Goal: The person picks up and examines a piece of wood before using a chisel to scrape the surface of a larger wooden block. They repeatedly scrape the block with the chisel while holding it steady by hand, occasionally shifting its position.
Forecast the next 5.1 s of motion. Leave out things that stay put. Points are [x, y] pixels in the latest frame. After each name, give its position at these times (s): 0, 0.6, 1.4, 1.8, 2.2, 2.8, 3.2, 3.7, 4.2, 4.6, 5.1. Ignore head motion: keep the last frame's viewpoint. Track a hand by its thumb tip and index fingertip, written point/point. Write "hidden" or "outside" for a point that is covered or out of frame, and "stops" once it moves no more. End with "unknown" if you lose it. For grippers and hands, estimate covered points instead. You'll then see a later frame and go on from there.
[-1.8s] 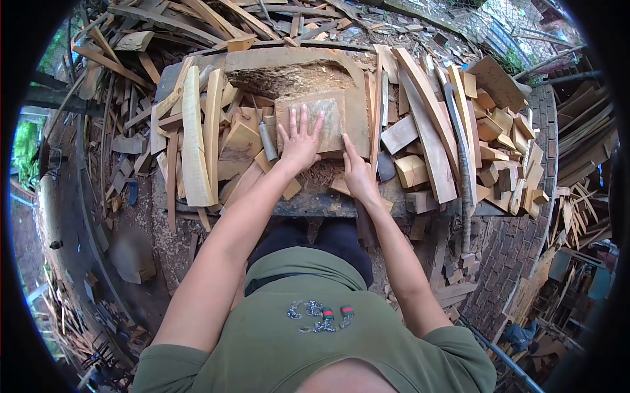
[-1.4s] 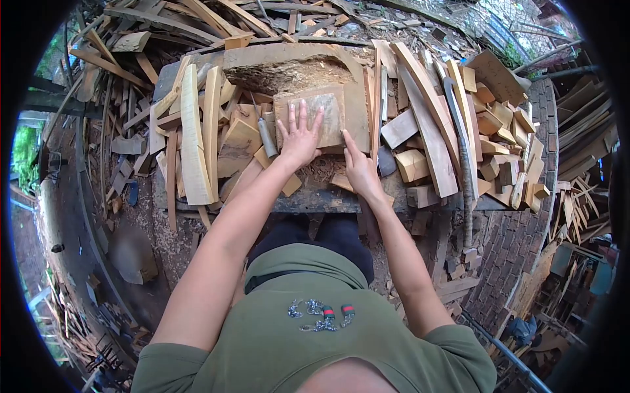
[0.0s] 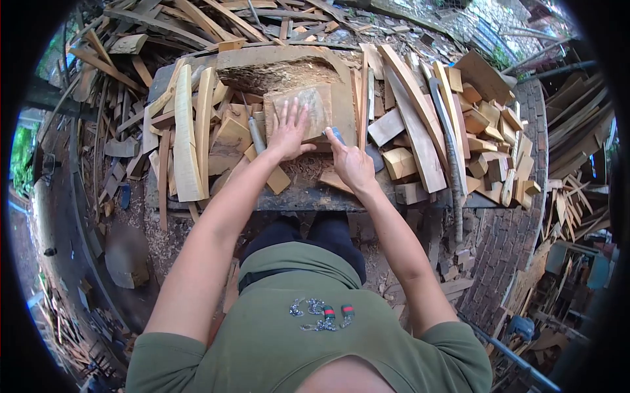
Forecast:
flat blue-grey steel chisel blade: [337, 136] [312, 117] [314, 113] [306, 114] [307, 115] [320, 134] [322, 128] [319, 126] [320, 115] [320, 116] [320, 102]
left hand: [313, 148]/[306, 104] [310, 150]/[284, 99] stops
right hand: [335, 149]/[331, 130] [320, 130]/[316, 109] [324, 129]/[321, 107] [314, 131]/[309, 109] [317, 130]/[311, 108] [320, 149]/[313, 131] [323, 143]/[314, 125] [317, 140]/[311, 122] [320, 131]/[313, 111] [320, 131]/[312, 111] [321, 116]/[311, 99]

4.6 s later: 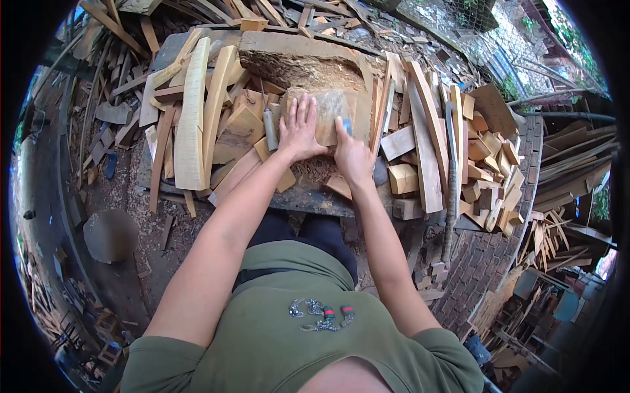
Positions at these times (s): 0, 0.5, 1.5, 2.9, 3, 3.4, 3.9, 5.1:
flat blue-grey steel chisel blade: [346, 126] [348, 111] [345, 112] [331, 125] [333, 114] [330, 122] [334, 115] [334, 123]
right hand: [344, 141]/[339, 119] [346, 126]/[339, 105] [344, 124]/[337, 107] [334, 137]/[323, 118] [333, 128]/[324, 109] [333, 140]/[320, 119] [336, 132]/[324, 110] [340, 140]/[339, 116]

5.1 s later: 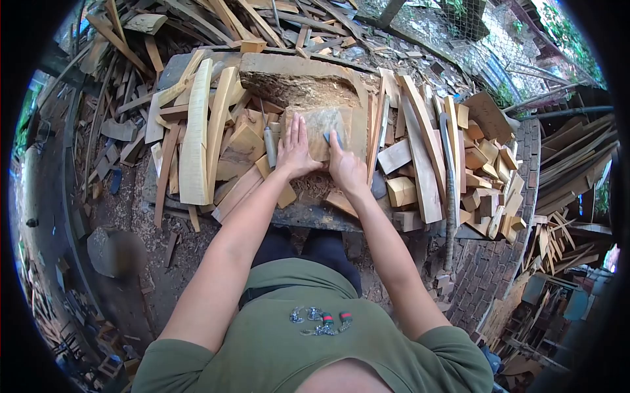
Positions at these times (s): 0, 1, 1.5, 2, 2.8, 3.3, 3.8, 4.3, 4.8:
flat square wooden block: hidden hidden [315, 132] [318, 130] [324, 123] [327, 128] [323, 142] [322, 141] [326, 137]
flat blue-grey steel chisel blade: [330, 139] [330, 146] [327, 136] [328, 136] [332, 137] [348, 185] [357, 187] [345, 183] [351, 168]
right hand: [336, 155]/[335, 132] [335, 161]/[335, 141] [333, 152]/[331, 131] [333, 152]/[331, 130] [335, 154]/[336, 131] [348, 199]/[354, 179] [357, 200]/[363, 181] [346, 197]/[351, 177] [352, 182]/[357, 164]

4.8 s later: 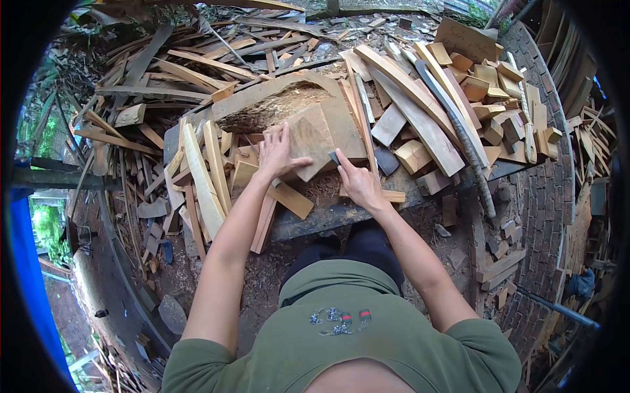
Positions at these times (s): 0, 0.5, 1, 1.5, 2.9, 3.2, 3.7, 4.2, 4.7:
flat blue-grey steel chisel blade: [335, 157] [320, 143] [312, 130] [305, 128] [301, 125] [296, 120] [304, 124] [310, 129] [314, 132]
left hand: [312, 163]/[288, 122] [284, 133]/[281, 136] [284, 133]/[283, 131] [282, 133]/[282, 134] stops
right hand: [341, 169]/[340, 150] [330, 158]/[319, 139] [323, 144]/[310, 128] [314, 143]/[300, 127] [307, 138]/[294, 121] [300, 133]/[289, 118] [311, 139]/[297, 122] [317, 143]/[302, 128] [322, 145]/[306, 129]

